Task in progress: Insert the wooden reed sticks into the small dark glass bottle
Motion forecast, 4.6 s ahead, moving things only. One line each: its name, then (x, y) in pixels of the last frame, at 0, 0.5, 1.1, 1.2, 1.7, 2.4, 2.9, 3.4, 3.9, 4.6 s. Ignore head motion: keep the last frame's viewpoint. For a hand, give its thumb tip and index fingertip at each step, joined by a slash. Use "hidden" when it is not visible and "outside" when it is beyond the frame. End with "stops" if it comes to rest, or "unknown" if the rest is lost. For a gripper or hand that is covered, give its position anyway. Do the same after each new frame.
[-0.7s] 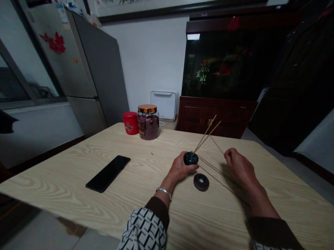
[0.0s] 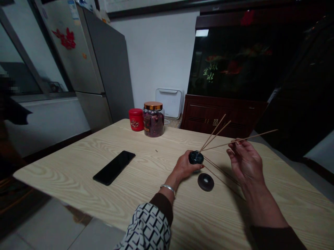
wooden reed stick: (240, 140) (215, 136) hidden hidden hidden hidden hidden hidden hidden hidden
wooden reed stick: hidden hidden (225, 173) (225, 174) (246, 148) (226, 132) (215, 134) hidden hidden hidden
wooden reed stick: hidden hidden hidden hidden hidden hidden hidden (225, 174) (238, 155) (237, 132)
right hand: (235, 143)/(238, 141) (210, 142)/(210, 142) (227, 173)/(226, 174) (226, 173)/(226, 175) (243, 148)/(242, 144) (214, 142)/(215, 141) (220, 154)/(219, 155) (225, 172)/(226, 175) (238, 154)/(239, 151) (220, 139)/(221, 137)

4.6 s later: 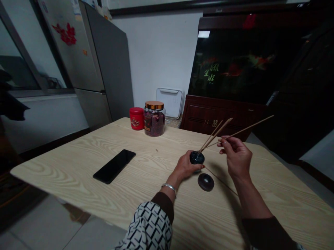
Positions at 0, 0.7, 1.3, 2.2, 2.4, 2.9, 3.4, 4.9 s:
small dark glass bottle: (197, 159) (197, 159) (197, 159) (198, 159) (197, 159) (197, 159) (197, 159) (208, 153)
wooden reed stick: (237, 133) (218, 137) (217, 136) hidden hidden hidden hidden hidden
wooden reed stick: (224, 184) (224, 184) (222, 181) (240, 149) (242, 145) (232, 131) (211, 135) hidden
right hand: (222, 139)/(222, 138) (207, 146)/(206, 148) (219, 179)/(220, 181) (237, 149)/(239, 149) (235, 146)/(236, 146) (224, 136)/(225, 135) (205, 143)/(206, 146) (241, 152)/(231, 135)

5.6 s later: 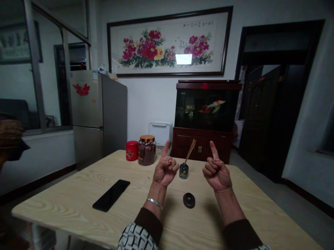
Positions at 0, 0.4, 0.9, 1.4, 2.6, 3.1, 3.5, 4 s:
small dark glass bottle: (184, 171) (184, 171) (183, 170) (180, 181) stops
round dark brown lid: (189, 200) (189, 200) (189, 200) (189, 200) (189, 198) (181, 168) (181, 171) (181, 173)
left hand: (172, 162)/(167, 141) (173, 162)/(170, 147) (179, 182)/(176, 175) (185, 187)/(180, 174) (185, 188)/(181, 177) stops
right hand: (213, 160)/(212, 141) (210, 160)/(208, 145) (183, 170)/(187, 164) (179, 172)/(179, 171) (189, 203)/(186, 191) (180, 170)/(184, 167) (180, 175)/(178, 166) (176, 166)/(179, 163)

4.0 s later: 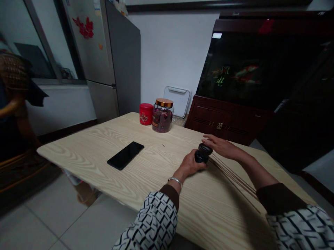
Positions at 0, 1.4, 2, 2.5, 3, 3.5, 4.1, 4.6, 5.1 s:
small dark glass bottle: (201, 158) (200, 159) (212, 166) (212, 166) (212, 166) (201, 157) stops
round dark brown lid: (205, 149) (204, 149) (218, 154) (218, 154) (218, 154) (203, 148) (204, 148) (216, 138) (210, 178)
left hand: (206, 166)/(200, 153) (197, 161)/(192, 146) (258, 93)/(229, 121) (207, 105)/(206, 142) (197, 124)/(196, 146) (208, 163)/(202, 153) stops
right hand: (201, 141)/(202, 137) (202, 151)/(201, 142) (320, 85)/(292, 125) (315, 120)/(287, 156) (255, 132)/(238, 153) (198, 149)/(204, 147) (201, 157)/(195, 137) (212, 146)/(212, 134) (208, 182)/(213, 173)

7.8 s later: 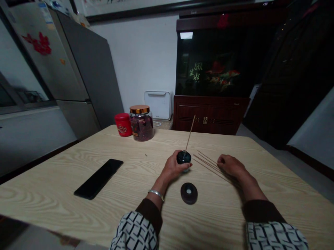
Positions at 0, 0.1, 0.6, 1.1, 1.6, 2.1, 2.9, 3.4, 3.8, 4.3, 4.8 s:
wooden reed stick: (219, 165) (220, 165) (223, 141) (212, 133) (187, 135) (182, 134) stops
wooden reed stick: hidden hidden hidden hidden hidden (215, 165) (220, 138) (203, 132) (194, 137) stops
wooden reed stick: hidden hidden hidden hidden hidden hidden hidden hidden hidden (218, 173) (223, 151)
right hand: (220, 163)/(220, 164) (220, 163)/(220, 165) (224, 138)/(224, 138) (211, 136)/(214, 134) (187, 146)/(188, 146) (214, 165)/(214, 165) (222, 138)/(225, 138) (200, 135)/(203, 135) (190, 144)/(192, 146) (218, 172)/(216, 174) (222, 156)/(223, 157)

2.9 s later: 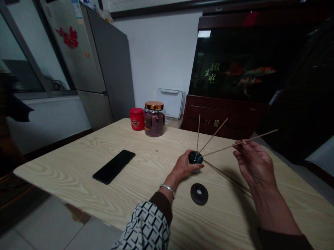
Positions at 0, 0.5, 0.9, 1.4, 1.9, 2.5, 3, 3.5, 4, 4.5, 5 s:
wooden reed stick: (240, 143) (223, 135) (211, 138) stops
wooden reed stick: hidden hidden hidden (229, 178) (238, 156) (234, 132) (223, 129) (215, 135) stops
wooden reed stick: hidden hidden hidden hidden hidden hidden hidden hidden (230, 182) (246, 146) (229, 128)
right hand: (243, 143)/(244, 143) (218, 137)/(221, 138) (205, 145)/(207, 147) (230, 177)/(227, 179) (238, 162)/(239, 163) (223, 136)/(226, 138) (214, 136)/(217, 137) (224, 169)/(222, 169) (231, 180)/(230, 182) (241, 151)/(241, 149) (218, 135)/(220, 135)

